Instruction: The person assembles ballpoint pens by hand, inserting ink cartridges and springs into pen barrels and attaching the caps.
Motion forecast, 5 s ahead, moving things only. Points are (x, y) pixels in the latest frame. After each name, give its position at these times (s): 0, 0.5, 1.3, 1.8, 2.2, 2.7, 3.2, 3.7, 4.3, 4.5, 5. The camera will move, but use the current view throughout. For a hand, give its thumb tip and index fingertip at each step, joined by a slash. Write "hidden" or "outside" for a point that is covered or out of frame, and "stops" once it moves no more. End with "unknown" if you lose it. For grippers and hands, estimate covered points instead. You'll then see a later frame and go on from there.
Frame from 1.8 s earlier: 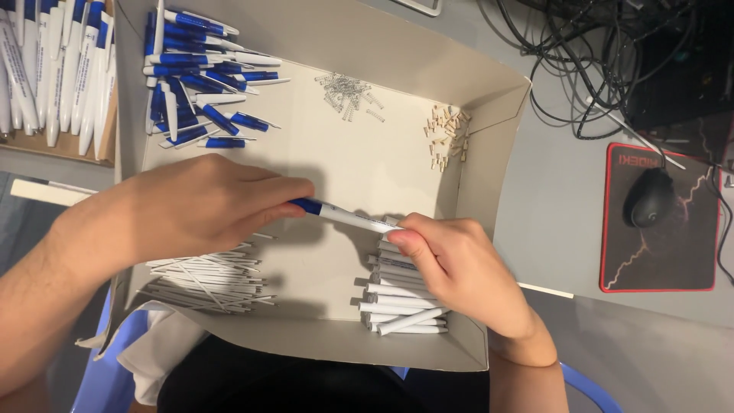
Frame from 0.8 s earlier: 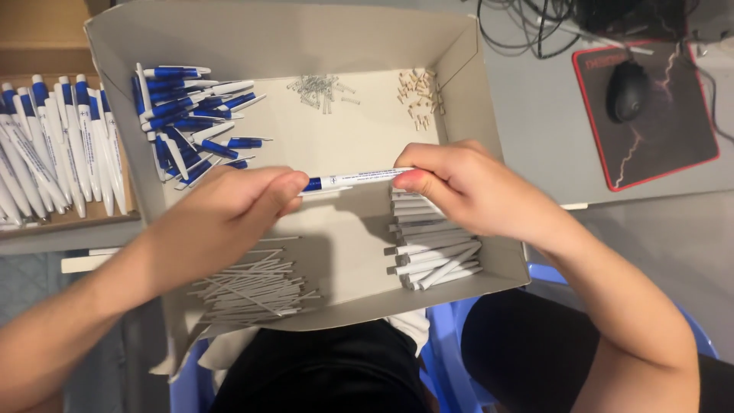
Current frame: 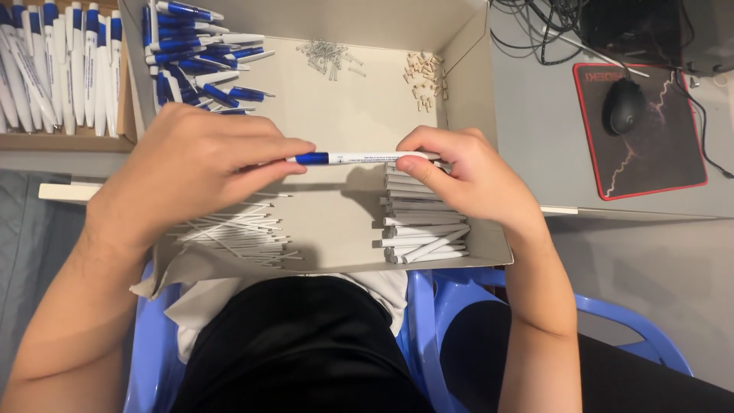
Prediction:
left hand: (299, 163)/(307, 153) (294, 171)/(308, 161) (290, 171)/(301, 164) (293, 173)/(305, 158) (290, 166)/(301, 162) (288, 161)/(299, 163) (288, 159)/(295, 164) (288, 159)/(296, 164) (288, 160)/(295, 162) (289, 161)/(297, 159) (288, 157)/(298, 156)

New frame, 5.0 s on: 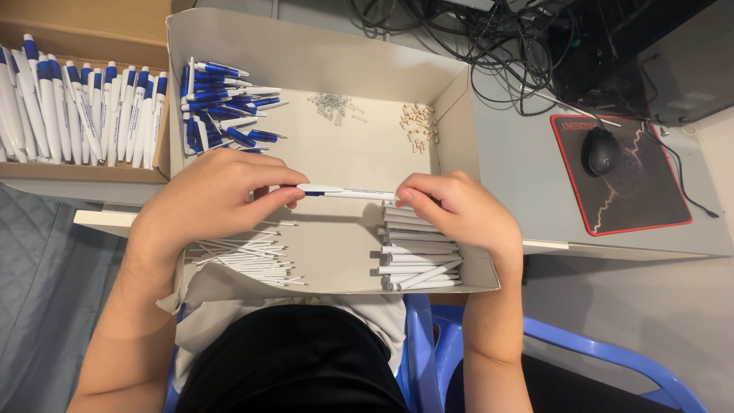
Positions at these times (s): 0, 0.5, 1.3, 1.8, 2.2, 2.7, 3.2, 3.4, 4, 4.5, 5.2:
white pen barrel: (370, 195) (371, 194) (372, 194) (372, 195) (374, 195) (377, 192) (381, 184) (383, 179) (382, 184) (461, 129) (444, 135)
blue pen cap with white clip: (313, 189) (313, 190) (315, 190) (314, 191) (313, 189) (315, 189) (315, 178) (311, 170) (279, 158) (355, 91) (430, 87)
left hand: (298, 194)/(306, 193) (299, 194)/(307, 195) (299, 195)/(307, 197) (299, 195)/(306, 205) (298, 195)/(306, 208) (298, 196)/(309, 200) (293, 183)/(310, 179) (294, 180)/(300, 172) (265, 158)/(287, 147) (338, 92)/(340, 89) (419, 83)/(430, 78)
right hand: (404, 192)/(402, 208) (405, 193)/(405, 205) (407, 195)/(402, 203) (404, 196)/(393, 197) (401, 200)/(402, 200) (401, 197)/(402, 197) (412, 191)/(411, 191) (412, 187)/(410, 193) (415, 190)/(411, 196) (475, 157)/(456, 164) (470, 163)/(452, 174)

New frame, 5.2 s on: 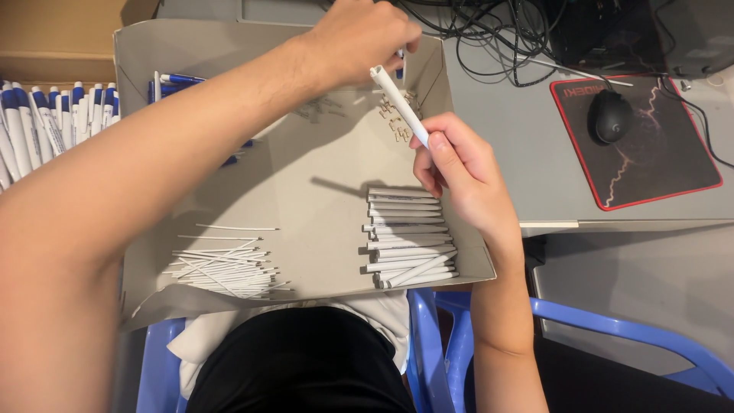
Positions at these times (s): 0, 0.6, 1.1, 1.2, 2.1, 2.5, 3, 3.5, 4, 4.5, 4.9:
white pen barrel: (404, 110) (388, 120) (357, 150) (354, 156) (352, 168) (357, 176) (361, 179) (363, 176) (364, 173) (376, 178) (399, 231)
blue pen cap with white clip: (403, 62) (272, 70) hidden hidden hidden hidden hidden hidden hidden hidden hidden
white ink cartridge: hidden hidden hidden hidden (339, 169) (340, 176) (337, 178) (292, 171) (249, 167) (229, 168) (231, 175)
small metal spring: hidden hidden hidden hidden hidden hidden hidden hidden (303, 165) (284, 165) (284, 174)
left hand: (389, 59)/(401, 52) (244, 67)/(234, 62) (169, 99)/(166, 107) (155, 103)/(161, 111) (284, 168)/(291, 182) (296, 172)/(293, 186) (288, 176)/(281, 185) (237, 177)/(233, 182) (187, 178)/(181, 189) (162, 184)/(161, 194) (163, 190)/(160, 197)
right hand: (434, 137)/(418, 151) (420, 141)/(406, 154) (396, 159)/(388, 165) (393, 162)/(386, 170) (386, 170)/(381, 173) (379, 181)/(375, 181) (379, 184)/(375, 186) (383, 181)/(378, 185) (383, 177)/(380, 179) (393, 180)/(382, 175) (416, 238)/(418, 235)

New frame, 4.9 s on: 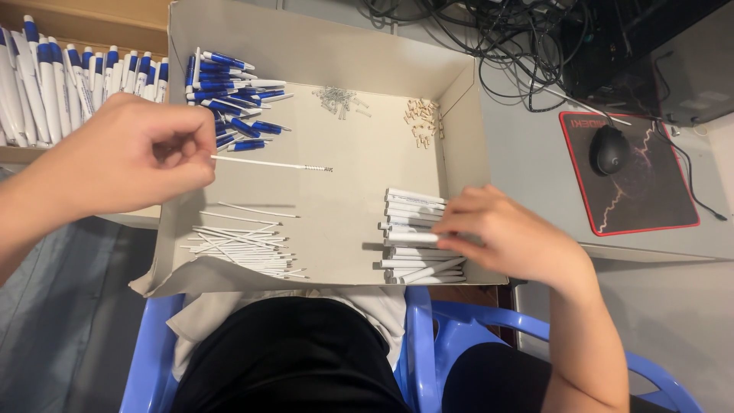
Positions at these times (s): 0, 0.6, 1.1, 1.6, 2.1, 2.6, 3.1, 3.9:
white pen barrel: (420, 237) (422, 253) hidden hidden hidden (425, 255) stops
white ink cartridge: (271, 163) (280, 178) (316, 213) (313, 222) (295, 224) (255, 231) stops
small metal spring: (318, 169) (327, 182) (353, 218) (352, 218) (356, 214) (355, 196) (362, 185) (348, 99)
left hand: (198, 169)/(195, 175) (212, 182)/(204, 190) (252, 214)/(244, 220) (304, 230)/(302, 223) (289, 225)/(266, 229) (290, 197)/(289, 195) (345, 189)/(350, 191) (340, 102)/(339, 101)
right hand: (437, 246)/(437, 243) (438, 267)/(445, 254) (364, 222)/(365, 216) (359, 215)/(368, 219) (363, 213)/(371, 216) (371, 196)/(357, 197) (374, 189)/(366, 189) (425, 169)/(420, 170)

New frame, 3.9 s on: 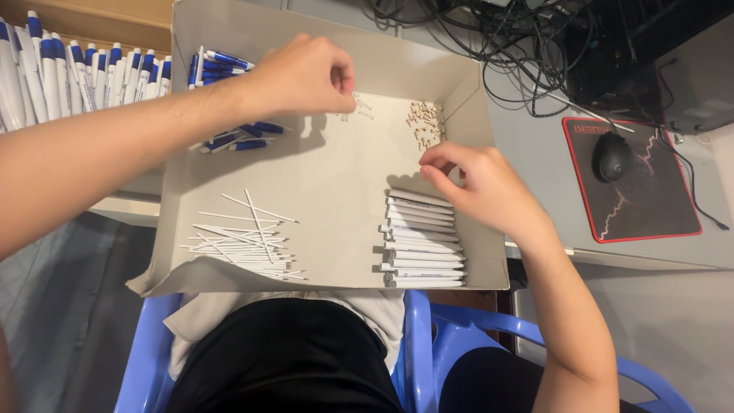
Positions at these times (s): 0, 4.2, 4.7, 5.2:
white and blue ballpoint pen: hidden (235, 108) (356, 198) (369, 179)
left hand: (344, 103)/(342, 103) (277, 73)/(286, 50) (371, 152)/(370, 122) (340, 170)/(346, 154)
right hand: (427, 172)/(422, 173) (414, 173)/(404, 176) (378, 249)/(363, 223) (404, 204)/(397, 211)

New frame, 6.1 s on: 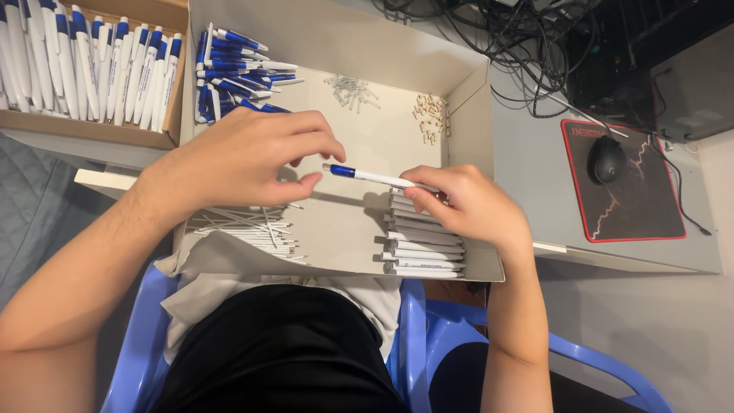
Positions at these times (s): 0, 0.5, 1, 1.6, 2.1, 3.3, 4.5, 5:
left hand: (314, 175)/(335, 163) (318, 172)/(341, 168) (320, 175)/(340, 168) (330, 183)/(338, 172) (327, 183)/(330, 184) (334, 168)/(323, 177) (328, 175)/(341, 164) (326, 173)/(322, 182)
right hand: (410, 191)/(403, 192) (408, 193)/(403, 195) (411, 189)/(408, 192) (413, 187)/(410, 200) (408, 191)/(405, 196) (418, 174)/(410, 185) (416, 176)/(409, 193) (411, 184)/(404, 184)

